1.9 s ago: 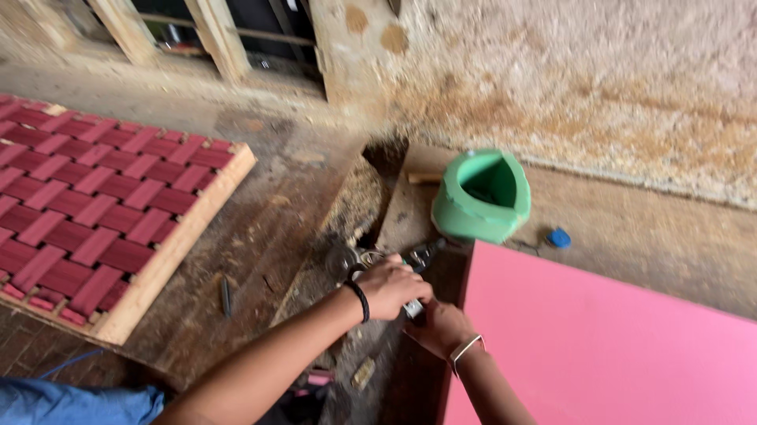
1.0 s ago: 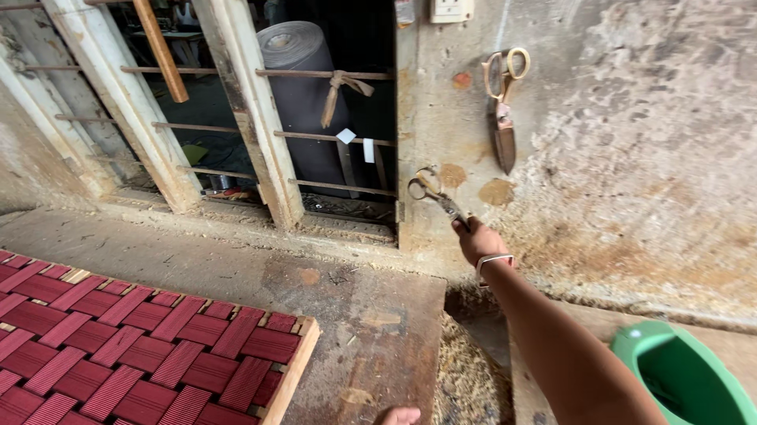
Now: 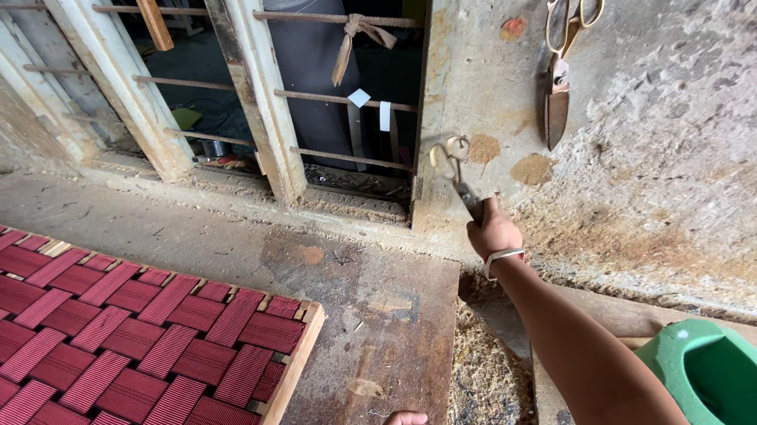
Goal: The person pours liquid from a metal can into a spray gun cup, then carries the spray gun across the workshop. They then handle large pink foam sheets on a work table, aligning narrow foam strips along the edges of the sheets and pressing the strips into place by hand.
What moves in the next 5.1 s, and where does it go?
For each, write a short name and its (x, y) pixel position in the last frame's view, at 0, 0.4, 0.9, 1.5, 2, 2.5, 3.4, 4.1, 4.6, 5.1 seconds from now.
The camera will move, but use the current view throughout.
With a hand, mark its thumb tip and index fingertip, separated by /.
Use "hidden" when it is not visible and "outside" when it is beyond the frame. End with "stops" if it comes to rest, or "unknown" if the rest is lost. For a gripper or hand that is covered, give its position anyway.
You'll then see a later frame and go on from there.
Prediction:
brass-handled scissors: (458, 182) (453, 202) (453, 202) (453, 202) (453, 202) (453, 202) (453, 202) (453, 202) (453, 202) hidden
right hand: (474, 222)/(485, 211) (474, 229)/(479, 225) outside outside outside outside outside outside outside outside

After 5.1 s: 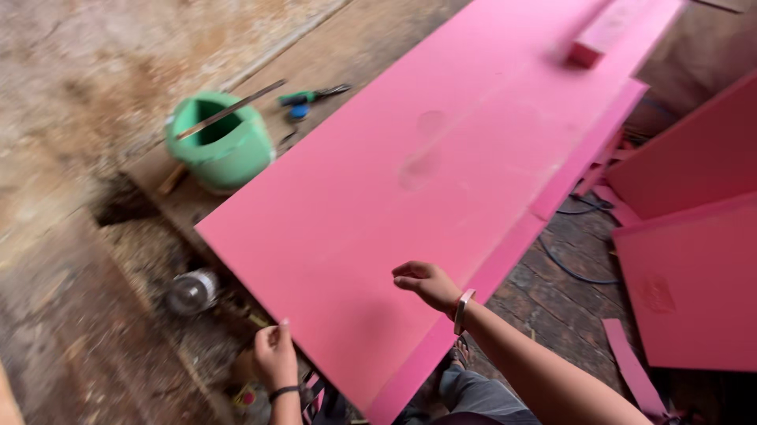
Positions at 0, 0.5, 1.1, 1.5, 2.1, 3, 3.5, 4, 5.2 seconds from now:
narrow pink foam strip: (609, 26) (609, 26) (609, 26) (614, 21) (577, 43) outside (648, 64) (630, 64) (634, 64)
left hand: (287, 314)/(282, 322) (484, 239)/(472, 224) (554, 164)/(524, 147) (595, 96)/(570, 53) (581, 71)/(557, 23) (658, 21)/outside (575, 112)/(573, 127) (591, 123)/(572, 150) (562, 129)/(575, 137)
right hand: (395, 280)/(391, 272) (588, 250)/(575, 247) (635, 194)/(621, 195) (664, 141)/(653, 144) (627, 77)/(617, 82) (666, 8)/(628, 18) (656, 59)/(639, 70) (630, 62)/(615, 75) (600, 86)/(592, 99)

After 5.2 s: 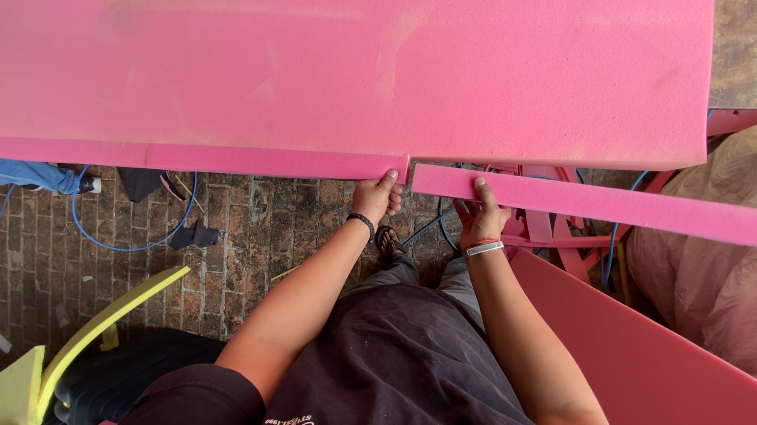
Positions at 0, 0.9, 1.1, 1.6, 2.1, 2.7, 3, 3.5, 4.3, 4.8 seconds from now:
narrow pink foam strip: (597, 203) (595, 203) (594, 192) (591, 193) (592, 194) (605, 199) (589, 190) (585, 190) (575, 189) (569, 187)
left hand: (396, 166)/(401, 189) (397, 170)/(399, 192) (396, 170)/(399, 193) (397, 171)/(399, 194) (396, 172)/(400, 196) (437, 198)/(436, 140) (434, 195)/(437, 143) (434, 200)/(431, 144) (484, 205)/(485, 132) (478, 202)/(480, 132)
right hand: (481, 172)/(500, 182) (482, 174)/(506, 181) (477, 174)/(505, 181) (473, 171)/(502, 181) (471, 167)/(498, 177) (470, 166)/(490, 179) (469, 165)/(488, 179) (573, 180)/(567, 184) (559, 174)/(564, 186) (559, 171)/(563, 186)

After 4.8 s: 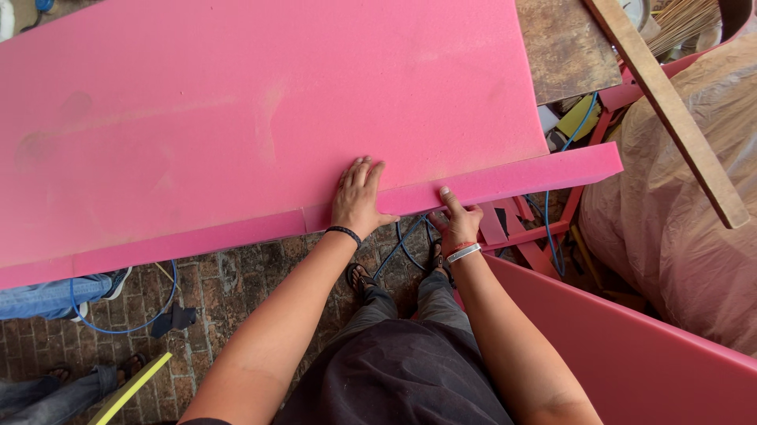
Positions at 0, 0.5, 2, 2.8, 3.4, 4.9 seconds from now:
narrow pink foam strip: (467, 189) (458, 190) (455, 197) (450, 206) (449, 202) (458, 176)
left hand: (397, 222)/(378, 160) (390, 221)/(370, 162) (464, 162)/(461, 116) (458, 165)/(456, 119) (459, 220)/(470, 141) (318, 240)/(290, 222)
right hand: (446, 179)/(465, 189) (532, 168)/(526, 171) (528, 161)/(539, 175) (530, 209)/(538, 215) (524, 181)/(531, 190) (406, 173)/(391, 180)

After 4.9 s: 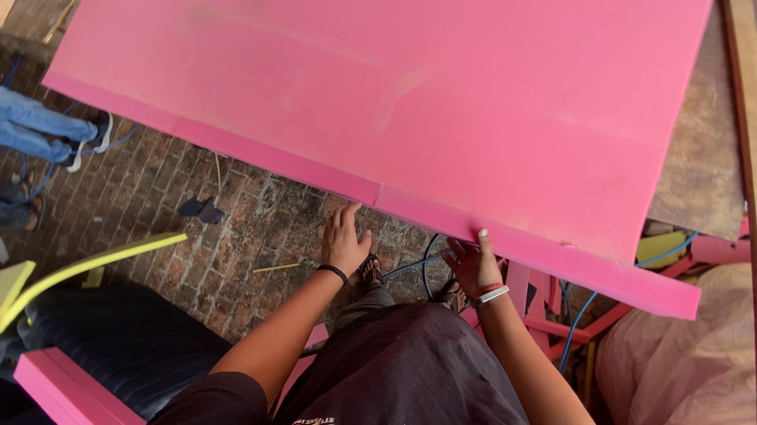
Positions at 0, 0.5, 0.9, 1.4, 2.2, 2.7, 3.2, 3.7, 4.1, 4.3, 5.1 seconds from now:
large pink foam sheet: (378, 94) (341, 56) outside outside outside outside outside outside outside outside outside
narrow pink foam strip: (532, 251) (574, 234) (749, 34) outside outside outside outside outside outside outside outside
left hand: (373, 231)/(360, 202) (375, 188)/(376, 146) (386, 8)/outside outside outside outside outside outside outside outside outside
right hand: (488, 222)/(468, 219) (553, 206)/(501, 212) (665, 5)/outside outside outside outside outside outside outside outside outside

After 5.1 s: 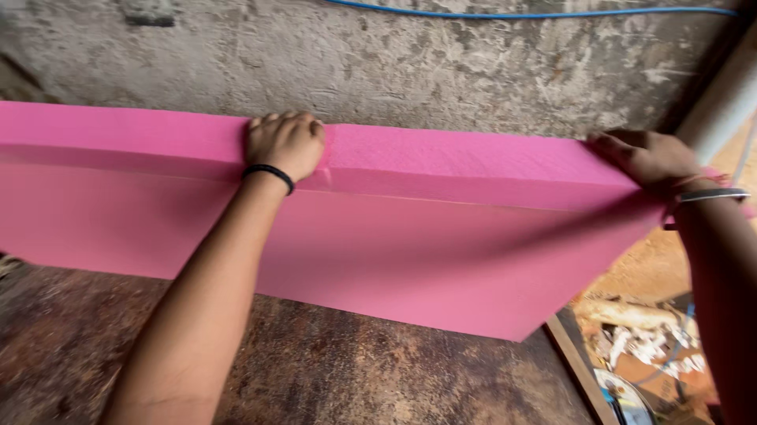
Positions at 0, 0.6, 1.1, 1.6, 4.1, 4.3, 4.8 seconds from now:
large pink foam sheet: (313, 248) (260, 237) (199, 216) (160, 215) (70, 207) (36, 221) outside
narrow pink foam strip: (520, 169) (400, 154) (378, 142) hidden hidden hidden outside
left hand: (315, 123)/(309, 126) (249, 125)/(243, 127) (185, 106)/(187, 105) (133, 96)/(140, 95) outside outside outside
right hand: (592, 141)/(604, 139) (288, 143)/(325, 106) (237, 118)/(283, 92) (173, 111)/(211, 93) unknown

